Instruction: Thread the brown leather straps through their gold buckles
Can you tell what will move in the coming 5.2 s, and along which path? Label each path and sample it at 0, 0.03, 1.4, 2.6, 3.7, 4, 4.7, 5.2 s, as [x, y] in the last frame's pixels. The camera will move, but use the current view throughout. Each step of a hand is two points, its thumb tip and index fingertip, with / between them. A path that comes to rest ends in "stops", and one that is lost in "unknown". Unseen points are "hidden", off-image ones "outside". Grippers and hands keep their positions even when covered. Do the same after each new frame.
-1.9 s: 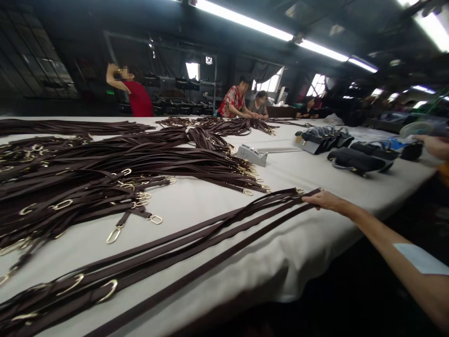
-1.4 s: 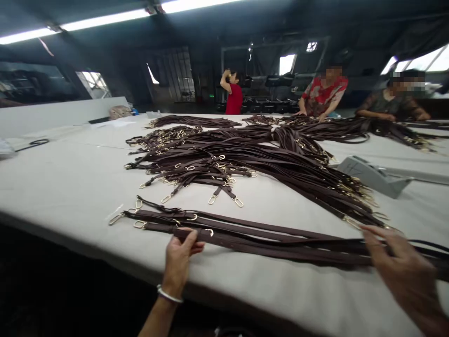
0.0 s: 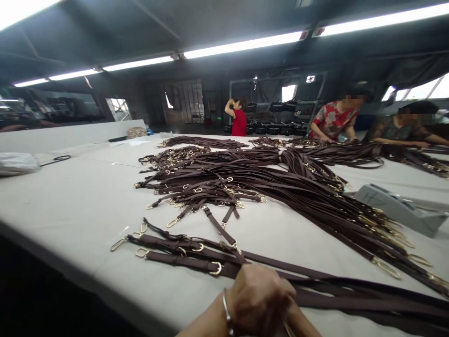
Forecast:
long brown leather strap: [247, 266] [247, 266] [323, 314] [360, 312] outside outside outside outside
short brown strap with gold buckle: hidden hidden [223, 299] [259, 292] [287, 308] [289, 304] [291, 296] [302, 302]
left hand: [281, 295]/[284, 297] [291, 312]/[291, 316] [222, 254]/[231, 252] [271, 298]/[265, 263] [291, 295]/[290, 289] [294, 296]/[289, 283] [290, 286]/[285, 276] [310, 303]/[299, 302]

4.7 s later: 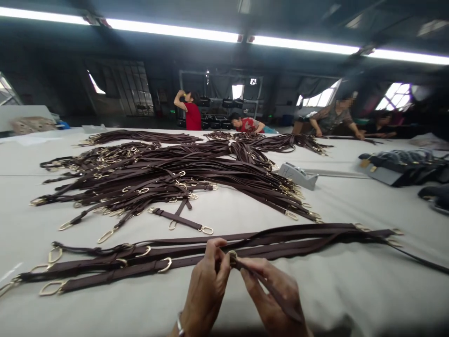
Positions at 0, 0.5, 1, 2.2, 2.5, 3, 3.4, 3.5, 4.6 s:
long brown leather strap: [284, 304] [313, 248] [294, 256] [292, 270] [285, 259] [296, 277] [323, 269] [323, 266] [315, 274]
short brown strap with gold buckle: [228, 261] [233, 261] [228, 267] [210, 276] [207, 273] [204, 281] [210, 285] [210, 282] [207, 272]
left hand: [227, 253]/[225, 247] [238, 260]/[231, 263] [234, 264]/[230, 271] [226, 281]/[227, 268] [223, 276]/[222, 267] [222, 285]/[218, 270] [220, 287]/[222, 273] [219, 287]/[223, 273] [208, 270]/[199, 278]
right hand: [244, 272]/[238, 262] [257, 254]/[252, 253] [249, 261]/[247, 257] [223, 256]/[218, 249] [210, 260]/[206, 258] [224, 268]/[238, 283] [220, 279]/[230, 286] [220, 281]/[229, 286] [209, 283]/[208, 271]

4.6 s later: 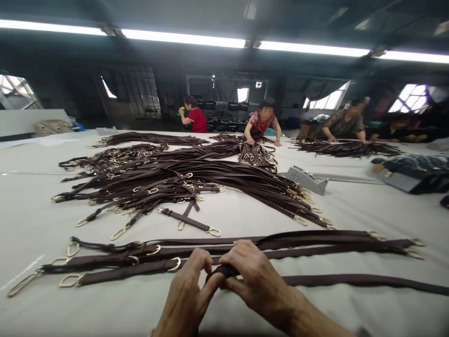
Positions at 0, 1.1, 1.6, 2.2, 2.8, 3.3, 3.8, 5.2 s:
long brown leather strap: [330, 280] [280, 283] [285, 318] [287, 316] outside outside outside [291, 334]
short brown strap with gold buckle: [217, 272] [214, 299] [223, 295] [206, 316] [206, 282] [196, 280] [203, 299] [200, 328]
left hand: [219, 270]/[210, 278] [192, 279]/[189, 277] [228, 279]/[220, 284] [221, 276]/[219, 297] [224, 291]/[219, 267] [209, 282]/[208, 267] [220, 301]/[221, 280] [186, 332]/[188, 336]
right hand: [220, 284]/[219, 271] [244, 258]/[243, 247] [229, 294]/[230, 282] [230, 287]/[230, 277] [214, 267]/[217, 267] [226, 266]/[224, 267] [218, 287]/[228, 295] [232, 312]/[241, 325]

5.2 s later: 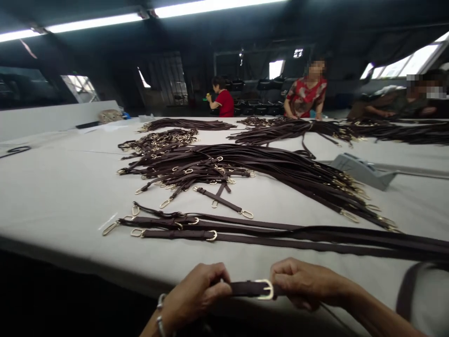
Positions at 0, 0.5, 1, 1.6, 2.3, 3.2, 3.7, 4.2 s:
long brown leather strap: [344, 326] [302, 259] [277, 219] [301, 240] stops
short brown strap with gold buckle: [239, 289] [189, 247] [158, 221] [153, 223] stops
short brown strap with gold buckle: [223, 201] [223, 201] [223, 201] [218, 200] [232, 259] [248, 276] [190, 255] [211, 284]
long brown leather strap: hidden hidden hidden hidden hidden [304, 263] [307, 261] [282, 283]

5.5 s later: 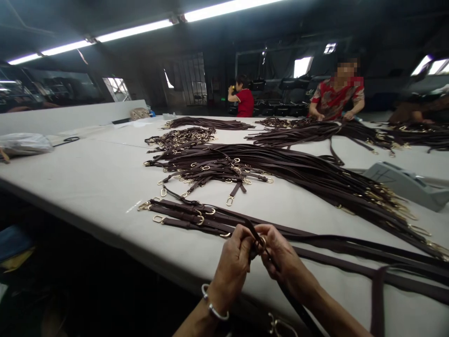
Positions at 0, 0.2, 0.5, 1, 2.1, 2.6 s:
short brown strap with gold buckle: [251, 251] [258, 253] [267, 272] [259, 264] stops
long brown leather strap: [309, 320] [381, 312] [328, 320] [362, 313] [372, 336] outside
left hand: [252, 234]/[253, 244] [262, 244]/[267, 244] [277, 263]/[279, 265] [270, 263]/[264, 268] [263, 258]/[261, 245] [265, 261]/[262, 241]
right hand: [266, 230]/[255, 233] [250, 239]/[250, 227] [296, 203]/[273, 204] [282, 239]/[276, 239] [277, 250]/[271, 252] [272, 251]/[269, 254]

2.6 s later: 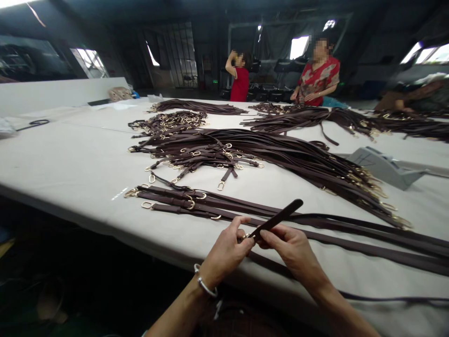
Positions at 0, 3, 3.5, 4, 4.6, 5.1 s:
short brown strap with gold buckle: [246, 241] hidden hidden [228, 222] [225, 236] [229, 242]
long brown leather strap: [347, 297] hidden hidden [249, 213] [335, 242] [308, 259]
right hand: [260, 230]/[257, 232] [278, 201]/[272, 197] unknown

